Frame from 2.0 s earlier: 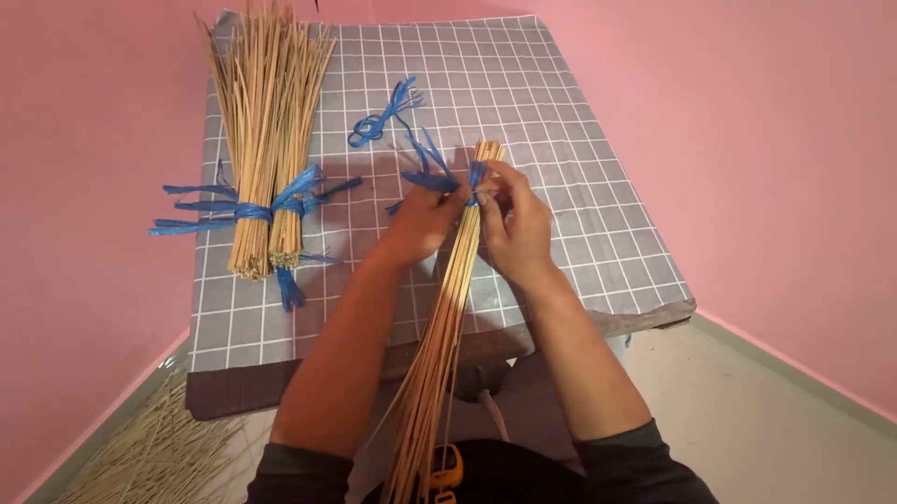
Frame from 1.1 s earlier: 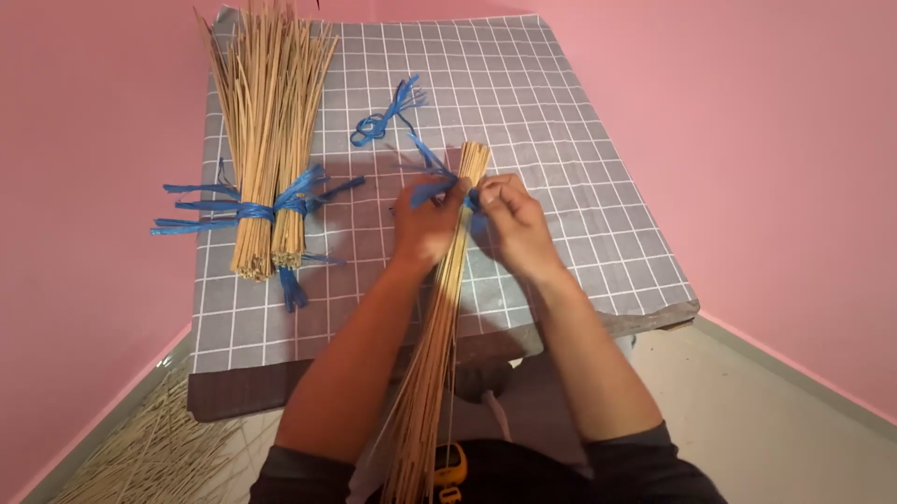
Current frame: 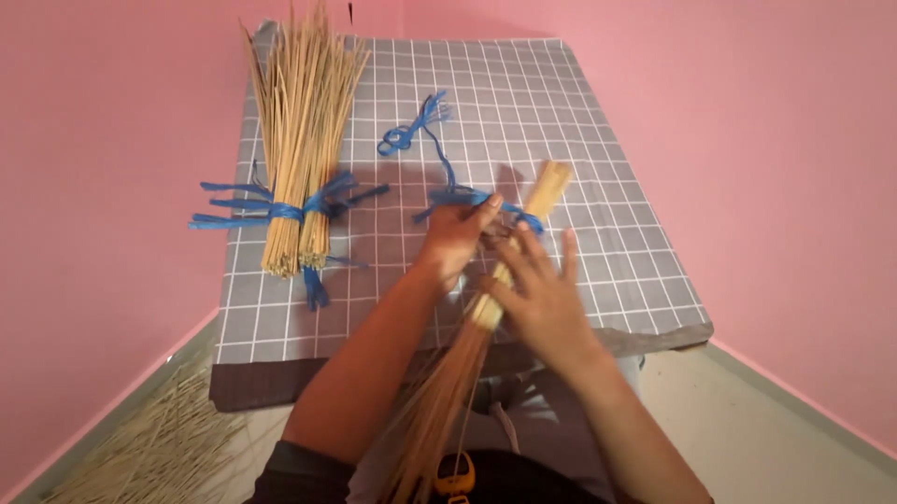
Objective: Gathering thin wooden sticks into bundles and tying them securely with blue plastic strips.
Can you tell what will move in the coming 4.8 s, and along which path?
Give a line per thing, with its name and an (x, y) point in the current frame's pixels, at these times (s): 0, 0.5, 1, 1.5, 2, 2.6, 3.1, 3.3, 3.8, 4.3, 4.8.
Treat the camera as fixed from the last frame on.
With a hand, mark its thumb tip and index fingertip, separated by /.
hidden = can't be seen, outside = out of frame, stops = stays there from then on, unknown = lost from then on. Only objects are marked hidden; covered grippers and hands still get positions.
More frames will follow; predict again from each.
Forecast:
bundle of thin wooden sticks: (476, 330) (673, 160) (386, 108) (376, 150) (390, 155) stops
blue plastic strip: (519, 217) (595, 309) (397, 178) (334, 188) (371, 218) stops
left hand: (495, 197)/(497, 210) (546, 262)/(556, 206) (388, 198)/(375, 136) (385, 206)/(387, 186) (451, 280)/(456, 262) (451, 279)/(455, 264) (454, 280)/(455, 267) (452, 280)/(455, 266) (463, 280)/(466, 265) (461, 283)/(466, 269) (434, 253)/(432, 237)
right hand: (502, 287)/(487, 275) (600, 217)/(613, 200) (485, 263)/(499, 227) (495, 267)/(492, 258) (512, 381)/(515, 384) (488, 486)/(458, 436) (493, 467)/(482, 391) (503, 459)/(498, 383) (517, 388)/(515, 382) stops

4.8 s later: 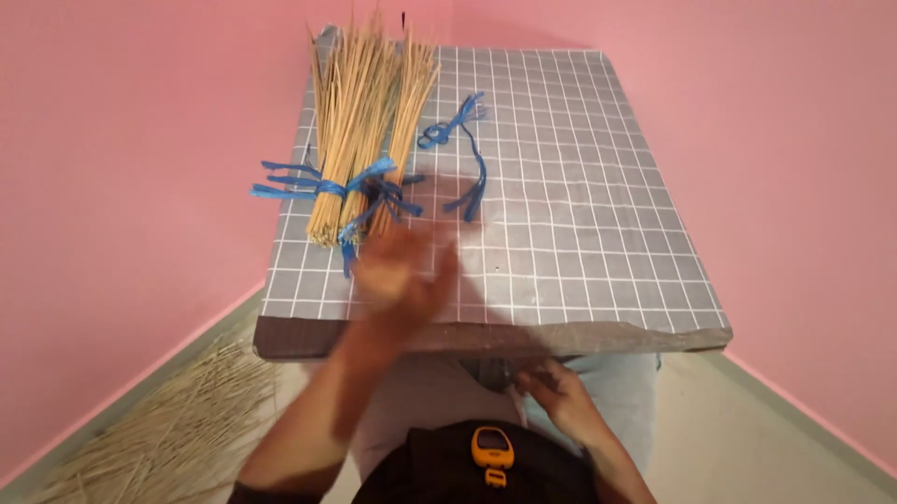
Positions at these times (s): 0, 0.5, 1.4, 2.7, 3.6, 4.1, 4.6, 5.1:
bundle of thin wooden sticks: (339, 129) (338, 131) (528, 130) (577, 157) (531, 145) (588, 141) (653, 158) (673, 149)
blue plastic strip: (331, 188) (330, 190) (506, 213) (528, 236) (522, 223) (513, 264) (541, 226) (514, 230)
left hand: (441, 233)/(440, 217) (345, 202)/(311, 208) (533, 236)/(518, 208) (545, 259)/(520, 201) (527, 240)/(521, 195) (529, 224)/(535, 210) (486, 191)/(450, 175) (515, 243)/(521, 176)
right hand: (524, 380)/(519, 376) (518, 382)/(512, 376) (576, 310)/(584, 298) (544, 238)/(543, 232) (724, 247)/(629, 222) (538, 193)/(572, 137) (585, 162)/(597, 152) (544, 172)/(564, 168)

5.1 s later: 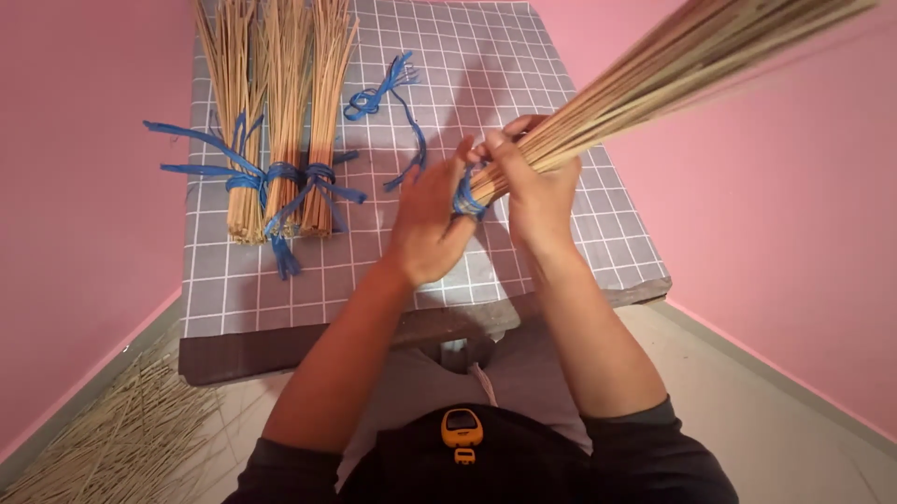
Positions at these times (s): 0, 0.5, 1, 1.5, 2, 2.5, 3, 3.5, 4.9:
bundle of thin wooden sticks: (617, 105) (600, 108) (611, 121) (625, 121) (636, 101) (656, 67) (575, 90) (571, 67) (509, 131)
blue plastic strip: (467, 199) (460, 217) (459, 220) (469, 223) (463, 227) (454, 196) (507, 227) (470, 223) (476, 218)
left hand: (468, 212)/(470, 140) (490, 226)/(475, 188) (480, 218)/(466, 191) (492, 220)/(471, 171) (494, 219)/(466, 167) (461, 203)/(444, 145) (449, 215)/(447, 204) (461, 216)/(462, 170) (457, 210)/(457, 132)
right hand: (495, 135)/(514, 129) (477, 145)/(492, 143) (479, 150)/(491, 148) (498, 133)/(511, 130) (495, 133)/(511, 130) (575, 64)/(592, 48) (554, 132)/(562, 122) (550, 56)/(550, 50) (494, 179)/(494, 136)

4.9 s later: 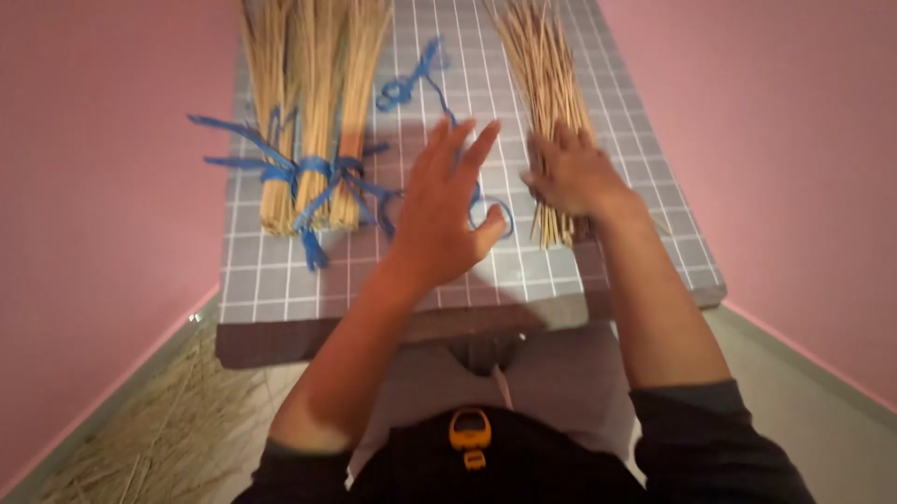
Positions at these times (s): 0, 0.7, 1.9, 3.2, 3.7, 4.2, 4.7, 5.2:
bundle of thin wooden sticks: (355, 105) (361, 95) (419, 98) (437, 125) (437, 126) (452, 132) (445, 137) (408, 130)
bundle of thin wooden sticks: (552, 119) (558, 118) (573, 130) stops
blue plastic strip: (349, 169) (377, 216) (436, 204) (482, 233) (485, 236) (488, 240) (488, 241) (473, 227)
left hand: (489, 205)/(491, 123) (356, 166)/(338, 163) (408, 129)/(448, 154) (476, 151)/(511, 181) (471, 146)/(502, 187) (482, 152)/(499, 199) (470, 146)/(493, 205) (434, 135)/(458, 196)
right hand: (534, 170)/(537, 124) (527, 169)/(555, 129) (558, 229)/(567, 196) (506, 250)/(506, 249) (508, 248)/(512, 241) (504, 246)/(502, 237) (526, 243)/(527, 238) (705, 267)/(582, 251)

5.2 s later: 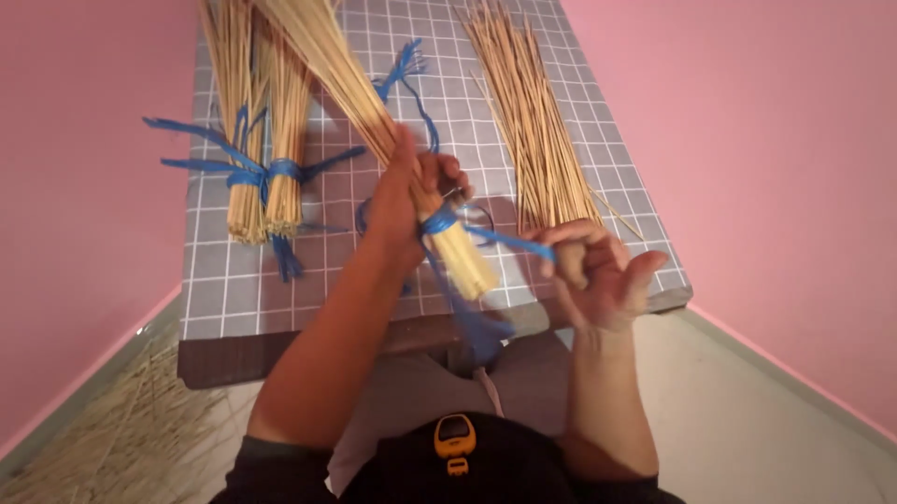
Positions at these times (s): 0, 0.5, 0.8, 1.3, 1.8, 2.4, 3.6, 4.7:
bundle of thin wooden sticks: (378, 129) (391, 120) (369, 102) (371, 63) (367, 52) (383, 82) (553, 127) (545, 117)
bundle of thin wooden sticks: (289, 115) (289, 115) (289, 115) (289, 115) (289, 115) (289, 115) (289, 115) (300, 84)
blue plastic strip: (446, 224) (454, 234) (446, 214) (446, 198) (447, 201) (438, 221) (481, 255) (481, 255)
blue plastic strip: (285, 169) (285, 169) (285, 169) (285, 169) (285, 169) (285, 169) (285, 169) (341, 155)
left hand: (404, 135)/(429, 195) (459, 147)/(470, 155) (450, 134)/(453, 128) (447, 101)/(448, 119) (448, 105)/(444, 86) (449, 107)/(445, 96) (543, 206)/(520, 175) (336, 158)/(310, 136)
right hand: (661, 255)/(550, 244) (464, 221)/(454, 196) (421, 241)/(439, 171) (414, 207)/(462, 119) (421, 222)/(456, 118) (385, 223)/(452, 126) (512, 231)/(511, 231) (547, 146)/(576, 132)

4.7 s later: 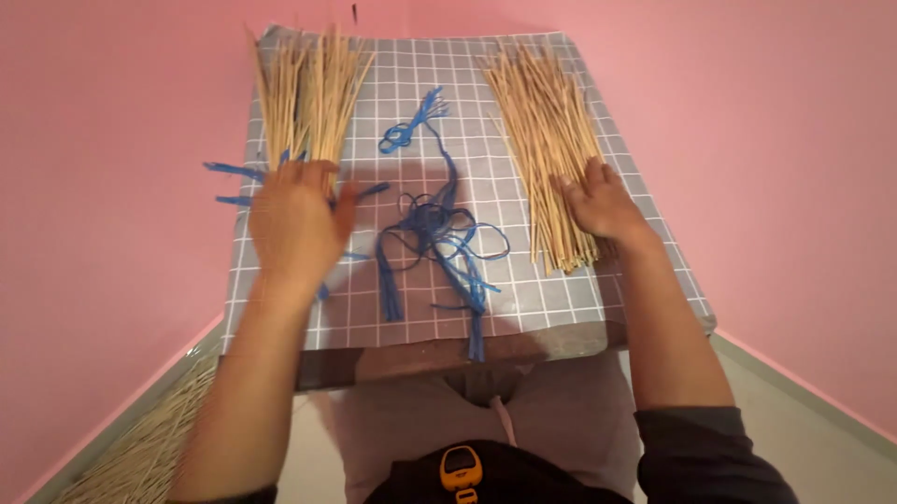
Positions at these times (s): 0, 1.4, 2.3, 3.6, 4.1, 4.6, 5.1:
bundle of thin wooden sticks: (327, 133) (438, 111) (469, 137) (499, 141) (496, 140) (550, 125) (583, 110)
blue plastic strip: (362, 193) (438, 196) (462, 226) (473, 236) (471, 237) (482, 242) (481, 201)
left hand: (357, 196)/(335, 177) (426, 189)/(440, 171) (497, 246)/(474, 188) (494, 272)/(485, 179) (491, 270)/(491, 196) (509, 257)/(496, 200) (382, 165)/(332, 155)
right hand: (561, 181)/(593, 166) (467, 221)/(476, 172) (489, 228)/(483, 219) (492, 234)/(493, 219) (608, 193)/(560, 194) (488, 157)/(537, 72) (523, 117)/(547, 80)

